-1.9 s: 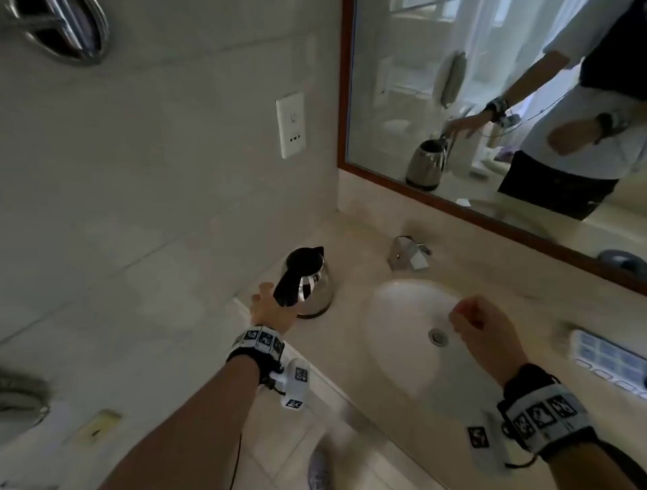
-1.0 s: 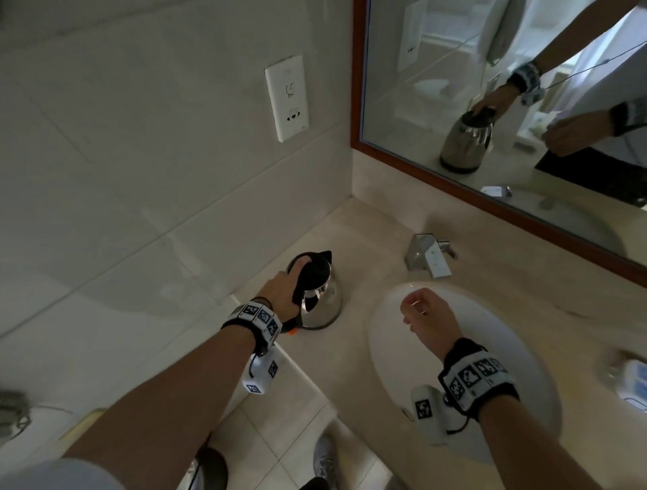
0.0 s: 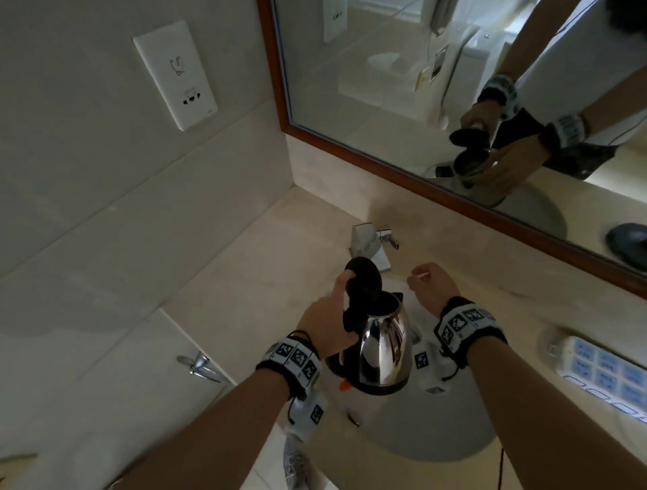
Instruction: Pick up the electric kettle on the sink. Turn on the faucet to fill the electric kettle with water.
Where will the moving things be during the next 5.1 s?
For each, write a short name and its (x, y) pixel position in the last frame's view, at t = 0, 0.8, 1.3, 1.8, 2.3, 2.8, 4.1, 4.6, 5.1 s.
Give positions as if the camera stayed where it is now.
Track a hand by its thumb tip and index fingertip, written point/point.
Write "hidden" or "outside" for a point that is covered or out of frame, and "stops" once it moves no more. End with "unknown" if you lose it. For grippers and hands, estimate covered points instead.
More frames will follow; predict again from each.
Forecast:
stainless steel electric kettle: (378, 338) (380, 302) (376, 301) (380, 301) (378, 304) stops
left hand: (356, 329)/(356, 271) (362, 304)/(344, 256) (358, 301)/(344, 255) (362, 303)/(347, 256) (362, 305)/(346, 258) (359, 305)/(346, 256) (359, 303)/(350, 253) (359, 305)/(349, 255) (360, 308)/(352, 260)
right hand: (408, 278)/(412, 275) (395, 241)/(401, 252) (400, 237)/(403, 247) (408, 242)/(400, 245) (407, 248)/(398, 241) (405, 256)/(405, 243) (410, 255)/(404, 242) stops

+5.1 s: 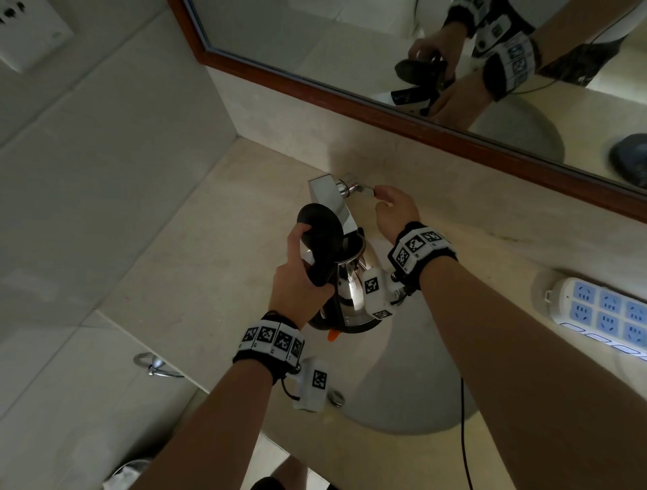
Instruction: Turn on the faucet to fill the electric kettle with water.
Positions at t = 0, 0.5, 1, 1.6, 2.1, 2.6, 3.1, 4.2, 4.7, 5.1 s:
right hand: (382, 204)/(375, 189) (378, 208)/(375, 191) (378, 207)/(375, 189) (379, 208)/(375, 191) (371, 201)/(372, 190) (370, 195)/(373, 191) stops

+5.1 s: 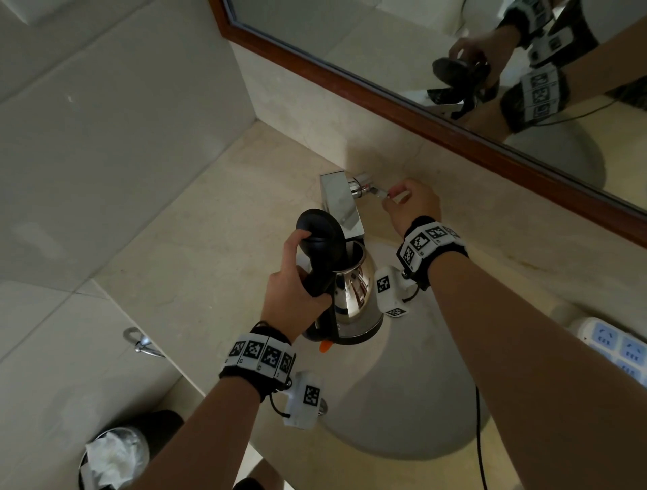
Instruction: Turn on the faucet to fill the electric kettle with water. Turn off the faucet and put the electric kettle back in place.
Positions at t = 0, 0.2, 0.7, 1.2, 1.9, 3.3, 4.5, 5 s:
stainless steel electric kettle: (344, 290) (345, 291) (343, 294) (341, 293) (339, 291) (337, 293) (306, 327) (376, 391)
left hand: (324, 293)/(308, 234) (326, 295)/(309, 235) (325, 295)/(306, 236) (324, 294)/(306, 235) (324, 293)/(310, 234) (325, 294)/(308, 234) (280, 346)/(265, 292) (357, 439)/(338, 373)
right hand: (384, 198)/(389, 195) (385, 197)/(390, 196) (383, 196)/(390, 197) (383, 197)/(389, 198) (384, 196)/(389, 198) (384, 196)/(387, 199) (337, 266)/(338, 287) (437, 333)/(425, 336)

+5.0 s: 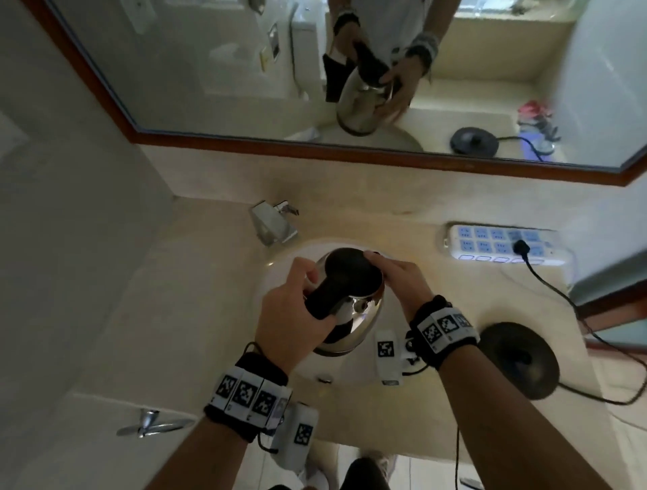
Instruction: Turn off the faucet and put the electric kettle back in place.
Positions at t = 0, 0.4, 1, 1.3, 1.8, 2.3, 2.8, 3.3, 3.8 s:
stainless steel electric kettle: (348, 299) (497, 316) (600, 348) (586, 346) (578, 349) (577, 358) (566, 358) (552, 355) (552, 355)
left hand: (344, 308)/(318, 281) (500, 330)/(477, 300) (584, 357)/(576, 331) (568, 353)/(560, 328) (558, 360)/(553, 331) (551, 375)/(558, 348) (547, 386)/(549, 363) (481, 374)/(474, 365) (480, 370)/(472, 360)
right hand: (365, 253)/(362, 265) (538, 279)/(521, 289) outside/(629, 370) (640, 360)/(614, 361) (632, 361)/(610, 363) (637, 371)/(607, 362) (620, 360)/(590, 352) (608, 388)/(588, 391) (600, 410)/(572, 410)

